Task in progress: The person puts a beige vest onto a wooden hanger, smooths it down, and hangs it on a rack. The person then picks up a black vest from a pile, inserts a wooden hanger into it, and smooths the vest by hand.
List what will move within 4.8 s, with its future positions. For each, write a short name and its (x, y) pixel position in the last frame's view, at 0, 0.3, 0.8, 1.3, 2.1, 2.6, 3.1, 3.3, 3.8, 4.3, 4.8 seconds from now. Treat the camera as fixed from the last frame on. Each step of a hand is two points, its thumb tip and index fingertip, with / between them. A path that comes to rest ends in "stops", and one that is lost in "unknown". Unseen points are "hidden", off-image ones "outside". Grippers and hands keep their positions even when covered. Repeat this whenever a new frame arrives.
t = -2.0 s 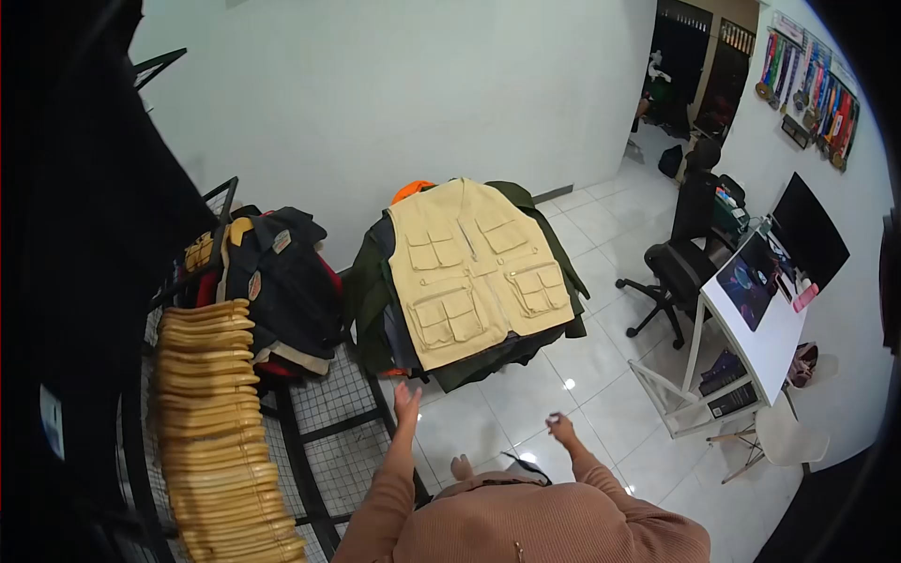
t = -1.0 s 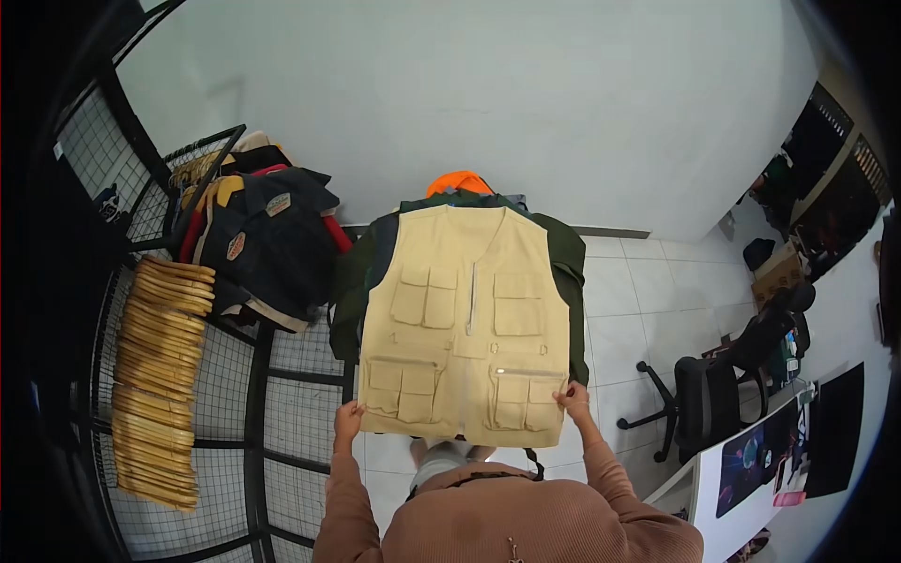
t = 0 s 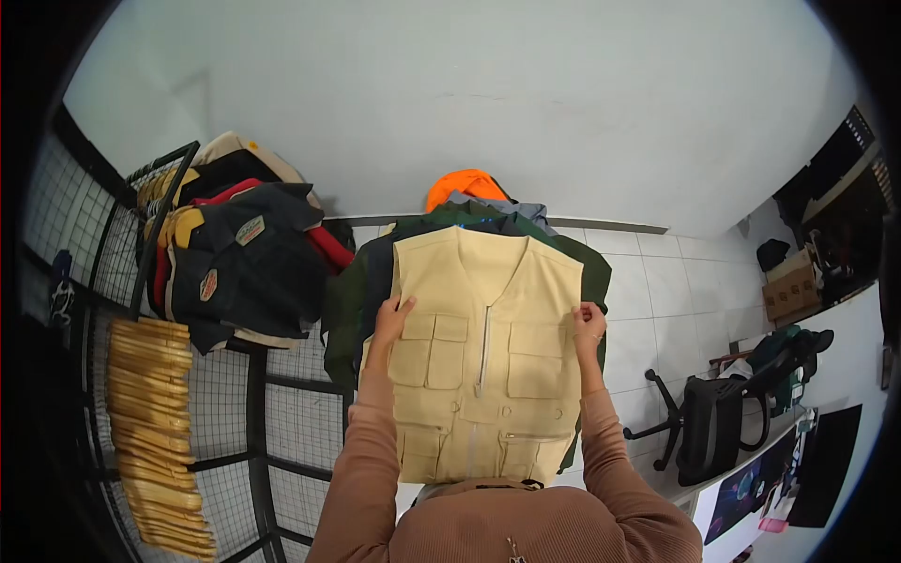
beige vest: (484, 355) (475, 401) outside outside hidden hidden hidden outside hidden outside outside
wooden hanger: hidden hidden hidden hidden (158, 521) (175, 526) outside outside outside outside outside
left hand: (414, 303)/(411, 296) (379, 354)/(391, 343) outside outside outside outside outside outside outside outside outside
right hand: (572, 308)/(578, 307) (606, 327)/(601, 318) (626, 493)/(608, 463) outside (186, 551)/(180, 549) (202, 560)/(195, 554) outside outside outside outside outside

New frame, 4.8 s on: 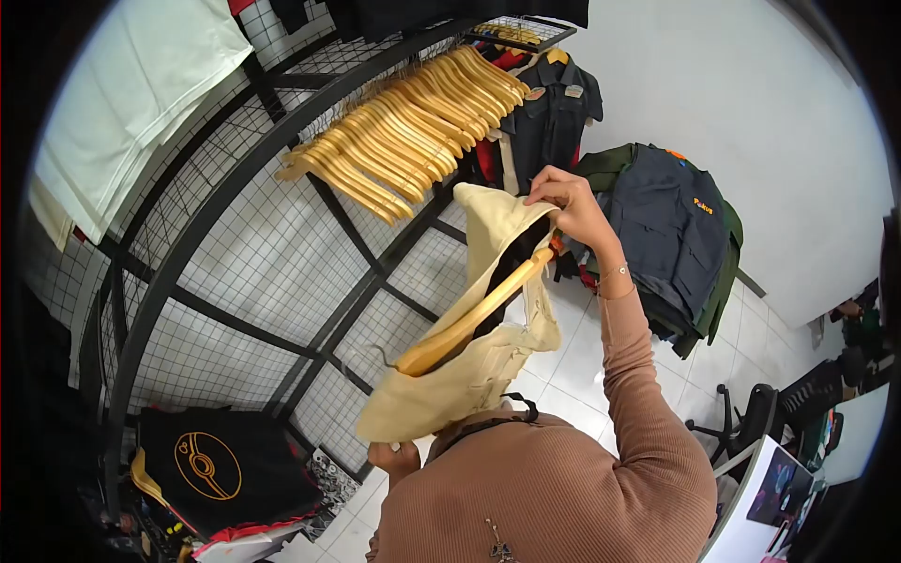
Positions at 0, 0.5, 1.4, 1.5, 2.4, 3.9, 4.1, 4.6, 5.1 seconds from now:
beige vest: (467, 327) (479, 336) (427, 372) (411, 379) (254, 388) (314, 319) (320, 320) (333, 316) (313, 315)
wooden hanger: (415, 360) (409, 358) (430, 340) (406, 346) (234, 342) (211, 279) stops
left hand: (404, 420)/(389, 410) (414, 435)/(407, 433) (383, 419)/(368, 409) (369, 426)/(351, 417) (234, 406)/(223, 402) (324, 370)/(312, 359) (333, 361)/(321, 347) (336, 352)/(333, 343) (337, 342)/(337, 338)
right hand: (557, 216)/(530, 204) (562, 212)/(536, 209) (431, 357)/(423, 328) (407, 362)/(401, 339) (188, 324)/(190, 309) (324, 346)/(331, 349) (326, 339)/(331, 344) (344, 344)/(338, 348) (298, 322)/(297, 329)

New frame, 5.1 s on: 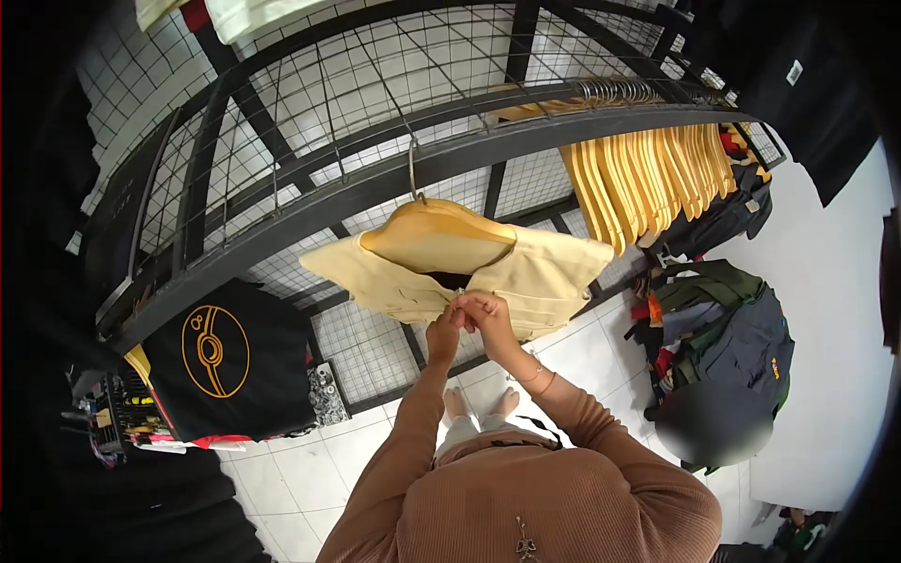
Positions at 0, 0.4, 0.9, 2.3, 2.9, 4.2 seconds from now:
beige vest: (458, 281) (439, 286) (412, 291) (393, 317) (418, 291) (411, 293)
wooden hanger: (429, 220) (429, 220) (414, 214) (401, 245) (399, 227) (394, 227)
left hand: (457, 316)/(457, 310) (395, 316)/(371, 308) (314, 293)/(299, 275) (325, 380)/(337, 301) (371, 391)/(364, 308) (355, 390)/(358, 310)
right hand: (463, 300)/(455, 306) (535, 294)/(549, 272) (500, 235)/(501, 207) (436, 263)/(443, 266) (393, 350)/(414, 327) (394, 343)/(413, 319)

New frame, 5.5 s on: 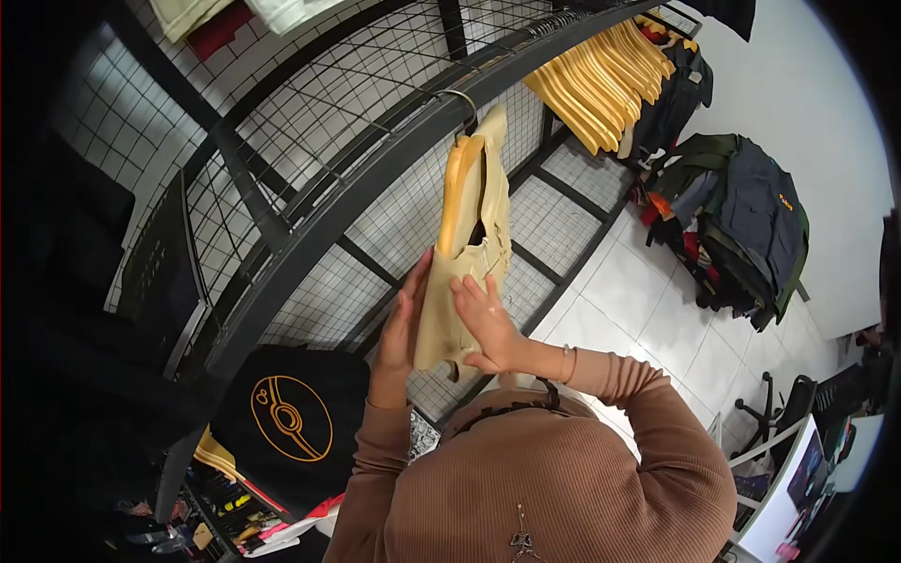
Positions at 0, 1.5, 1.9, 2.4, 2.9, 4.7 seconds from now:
beige vest: (467, 253) (487, 204) (490, 207) (520, 194) (523, 204) (454, 294)
wooden hanger: hidden (435, 189) (425, 185) (440, 179) (427, 186) (416, 200)
right hand: (457, 396)/(422, 351) (520, 102)/(523, 105) (548, 125)/(546, 130) (593, 183)/(529, 168) (516, 238)/(485, 205) (508, 359)/(500, 355)

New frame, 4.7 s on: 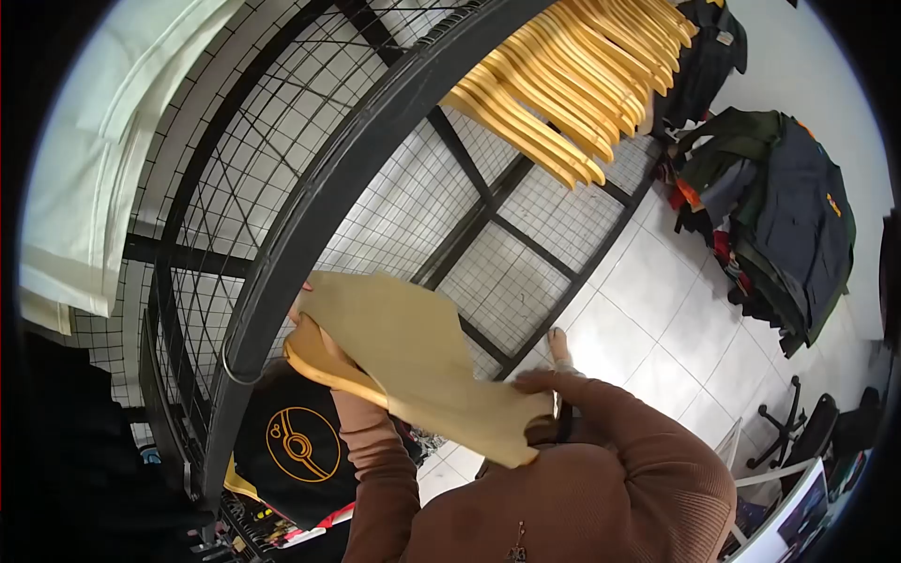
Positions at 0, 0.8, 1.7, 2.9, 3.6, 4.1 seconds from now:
beige vest: (415, 359) (456, 350) (382, 400) (412, 398) (394, 352) (407, 350)
wooden hanger: (307, 352) (340, 280) (320, 348) (322, 336) (327, 351) (324, 353)
left hand: (331, 299)/(327, 286) (308, 330)/(293, 313) (379, 470)/(368, 458) (375, 450)/(352, 410) (375, 445)/(353, 414) (377, 441)/(352, 405)
right hand: (498, 388)/(493, 379) (566, 375)/(566, 354) (396, 426)/(404, 391) (372, 289)/(384, 239) (377, 206)/(368, 197) (360, 222)/(353, 213)

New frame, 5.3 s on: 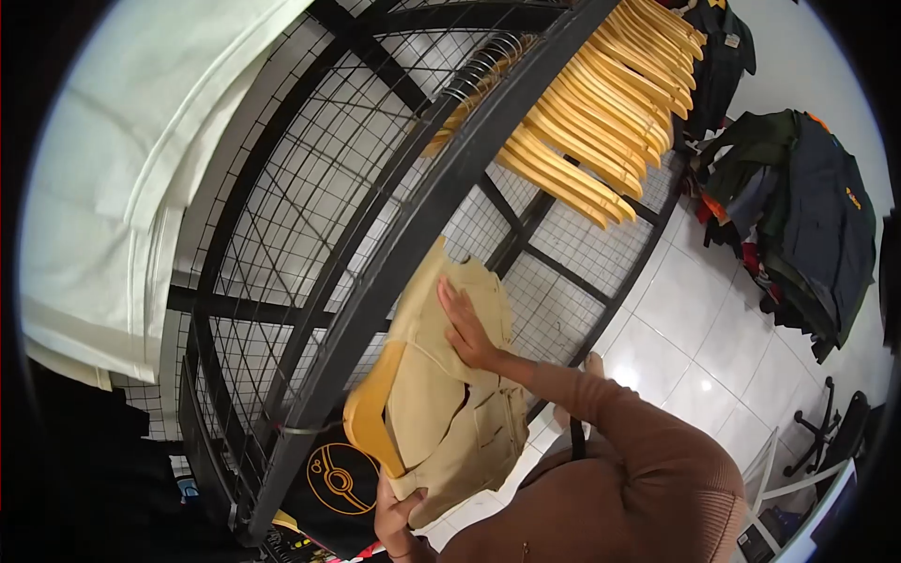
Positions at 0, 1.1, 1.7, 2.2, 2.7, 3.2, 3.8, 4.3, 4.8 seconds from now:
beige vest: (450, 387) (458, 394) (457, 390) (448, 391) (434, 411) (438, 409) (409, 435) (422, 448) (411, 495)
wooden hanger: (366, 415) (371, 369) (372, 375) (380, 367) (393, 370) (393, 370) (372, 377) (370, 394) (351, 435)
left hand: (424, 493)/(397, 451) (437, 482)/(409, 430) (438, 483)/(412, 433) (433, 481)/(409, 432) (431, 485)/(402, 437) (434, 486)/(408, 438) (372, 461)/(332, 432) (341, 417)/(300, 409) (393, 504)/(348, 460)
right hand: (447, 322)/(447, 284) (449, 460)/(458, 423) (477, 432)/(494, 401) (480, 415)/(483, 383) (405, 281)/(400, 277) (414, 241)/(404, 233) (408, 284)/(414, 279) (445, 447)/(456, 429) (415, 518)/(410, 498)

